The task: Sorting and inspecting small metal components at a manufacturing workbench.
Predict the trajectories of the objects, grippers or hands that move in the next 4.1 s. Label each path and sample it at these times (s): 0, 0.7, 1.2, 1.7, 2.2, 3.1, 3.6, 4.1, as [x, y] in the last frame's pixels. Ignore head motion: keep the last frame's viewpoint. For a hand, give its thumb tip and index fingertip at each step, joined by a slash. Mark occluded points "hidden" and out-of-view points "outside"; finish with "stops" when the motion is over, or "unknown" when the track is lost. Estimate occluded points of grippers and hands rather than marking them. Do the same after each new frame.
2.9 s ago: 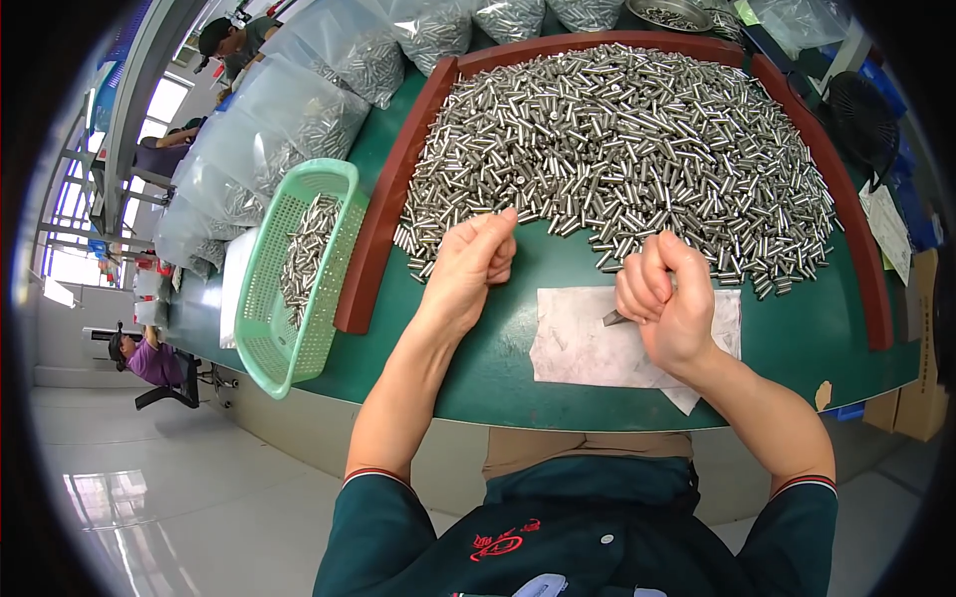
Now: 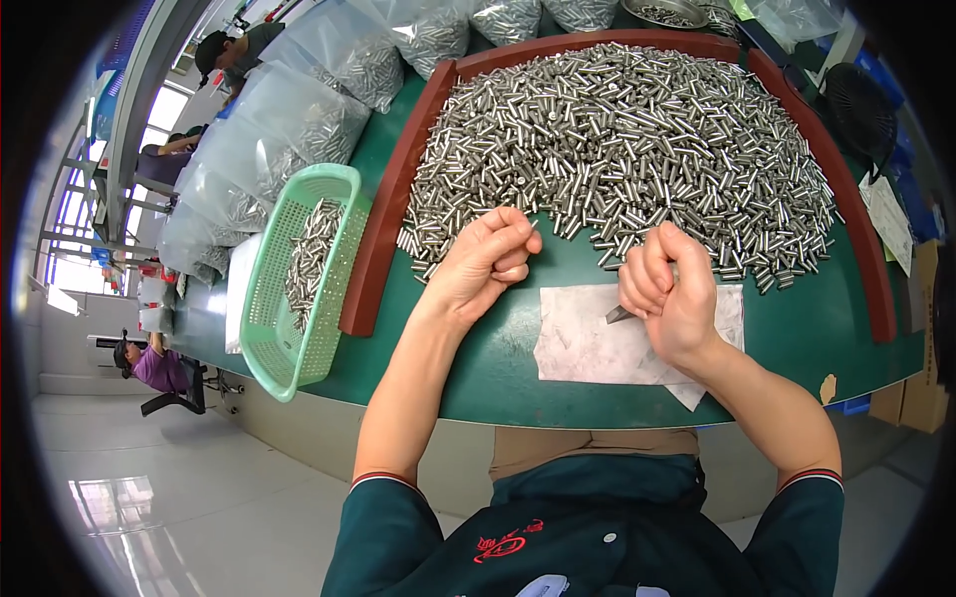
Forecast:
left hand: [520, 224]/[523, 222] [527, 231]/[536, 230] [521, 221]/[535, 227] [502, 205]/[521, 227] [544, 237]/[549, 225] [538, 234]/[544, 242] [542, 240]/[545, 245] [553, 261]/[546, 254]

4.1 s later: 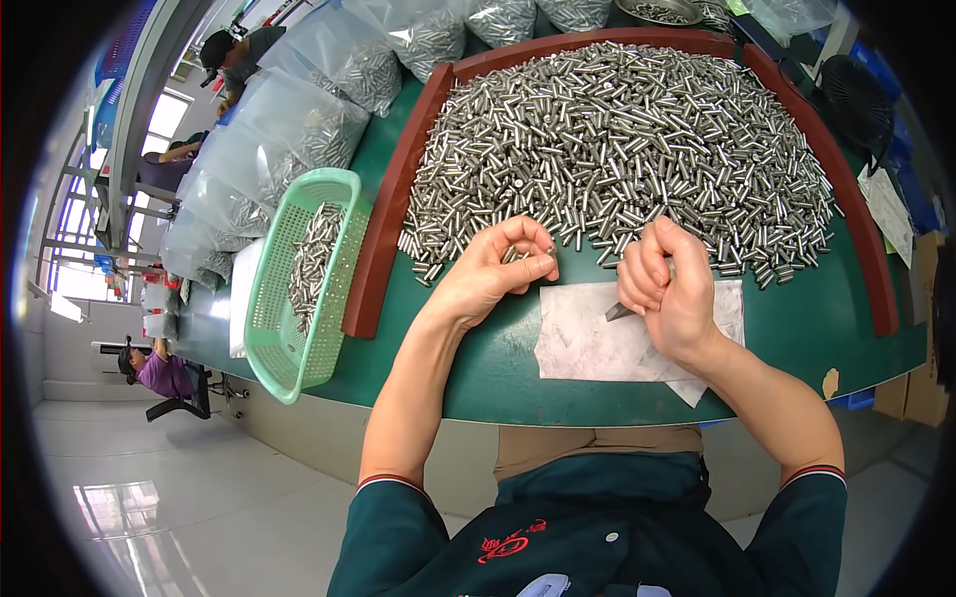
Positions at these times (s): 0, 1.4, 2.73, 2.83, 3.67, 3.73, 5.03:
small steel pin: [550, 252] [593, 314] [568, 270] [561, 259] hidden hidden hidden
left hand: [552, 261]/[546, 253] [586, 320]/[572, 317] [563, 272]/[563, 276] [546, 255]/[558, 257] [309, 225]/[293, 222] [323, 210]/[306, 204] [536, 233]/[538, 229]
right hand: [656, 220]/[664, 278] [656, 237]/[663, 291] [649, 241]/[655, 300] [652, 238]/[655, 296] unknown

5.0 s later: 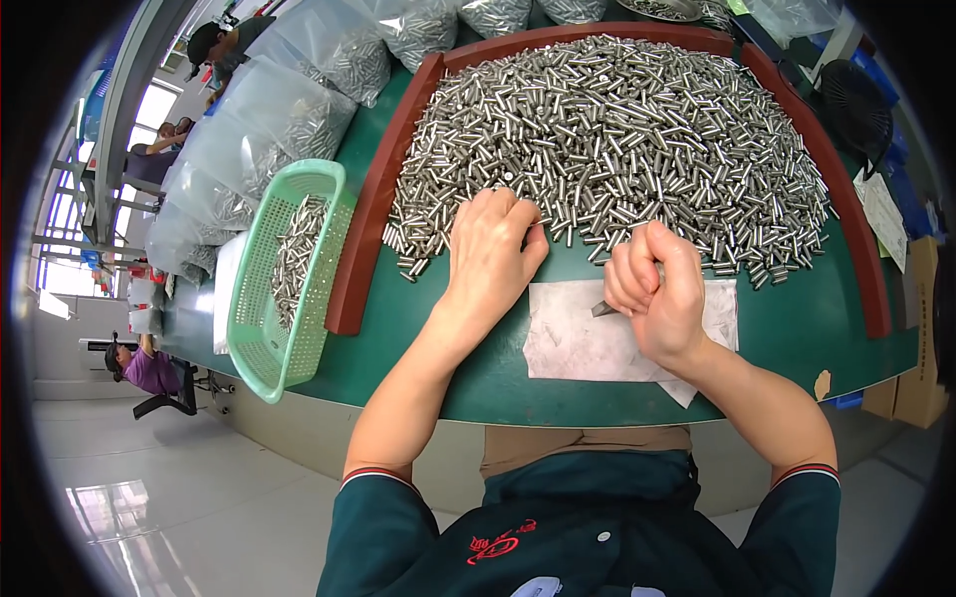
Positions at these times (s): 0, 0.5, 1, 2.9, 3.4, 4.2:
small steel pin: hidden hidden [538, 219] [584, 309] [584, 303] [564, 249]
left hand: [525, 228]/[528, 224] [533, 230]/[531, 224] [533, 227]/[536, 217] [575, 318]/[569, 309] [576, 311]/[570, 304] [551, 245]/[570, 244]

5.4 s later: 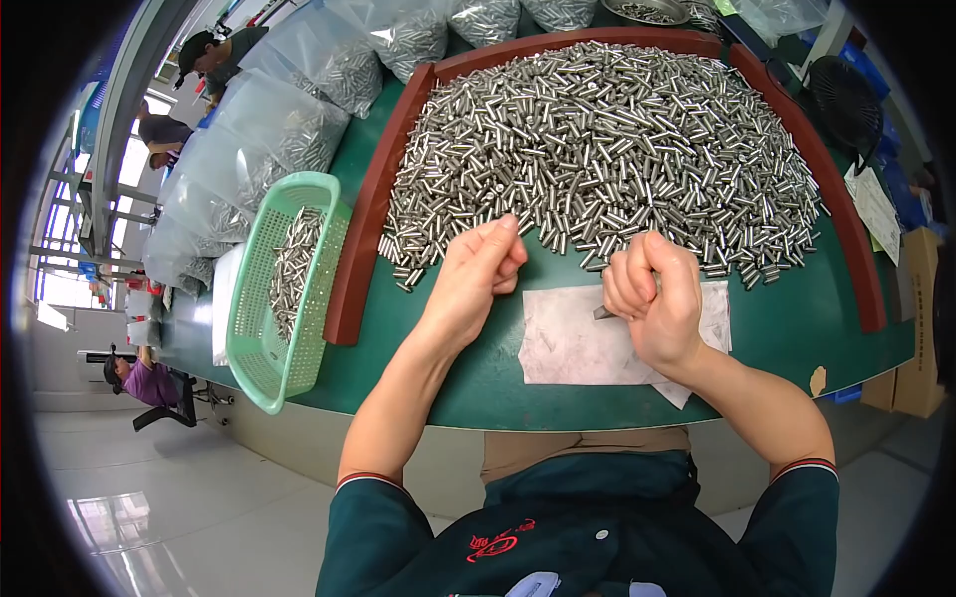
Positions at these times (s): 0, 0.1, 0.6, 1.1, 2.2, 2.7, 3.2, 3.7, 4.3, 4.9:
small steel pin: hidden hidden hidden hidden [524, 236] [551, 274] [576, 313] [576, 313] [575, 309] hidden
left hand: [513, 225]/[517, 257] [530, 241]/[530, 239] [542, 246]/[543, 233] [528, 255]/[523, 245] [511, 237]/[527, 236] [537, 265]/[536, 267] [569, 319]/[554, 316] [565, 322]/[552, 318] [562, 311]/[548, 311] [511, 230]/[528, 251]

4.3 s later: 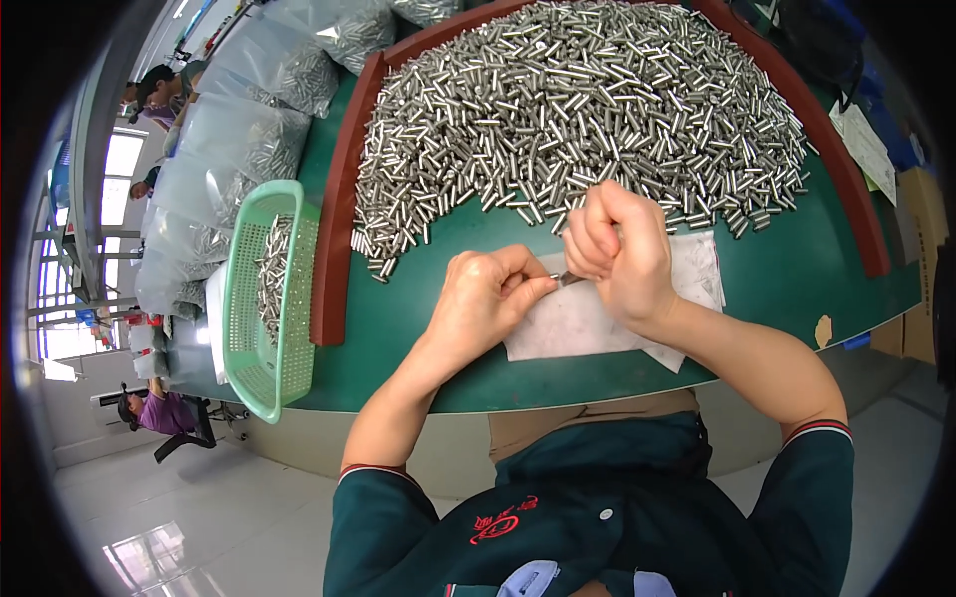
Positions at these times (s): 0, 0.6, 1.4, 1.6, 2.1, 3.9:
left hand: [541, 282]/[526, 283] [474, 205]/[496, 224] [516, 226]/[500, 229] [514, 221]/[510, 224] [478, 201]/[489, 215] [501, 202]/[508, 211]

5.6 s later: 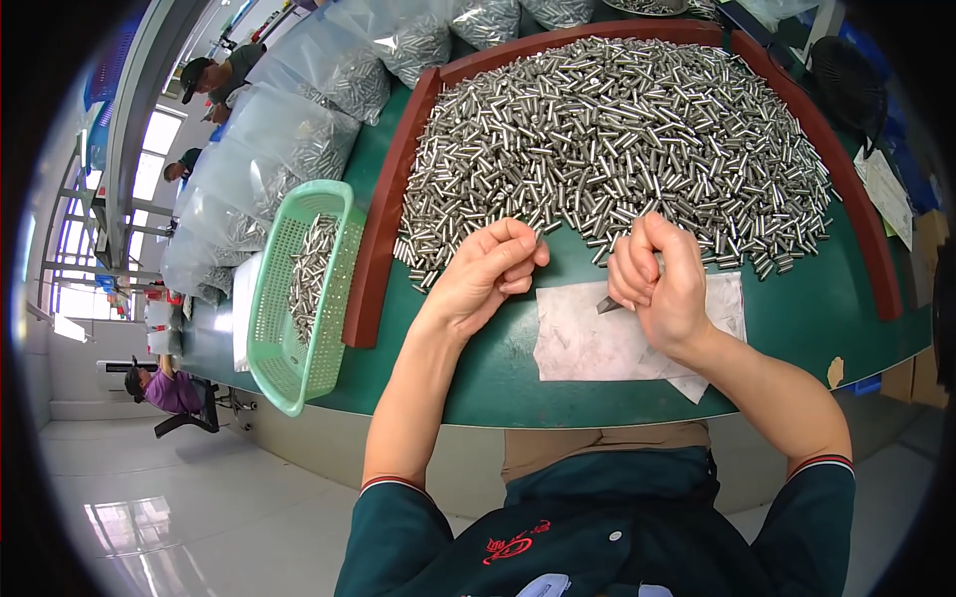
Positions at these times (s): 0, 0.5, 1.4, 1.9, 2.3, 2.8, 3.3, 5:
small steel pin: [539, 234] [539, 236] [564, 267] [586, 311] [585, 310] [585, 309] [573, 283] [547, 247]
left hand: [528, 237]/[531, 243] [526, 236]/[535, 235] [557, 267]/[558, 274] [580, 319]/[560, 312] [577, 320]/[557, 316] [581, 316]/[559, 312] [568, 286]/[560, 290] [539, 242]/[550, 244]
right hand: [646, 217]/[654, 274] [645, 214]/[652, 273] [645, 217]/[655, 273] [647, 224]/[652, 283] [647, 224]/[650, 285] [623, 245]/[630, 303] [631, 232]/[645, 287] unknown

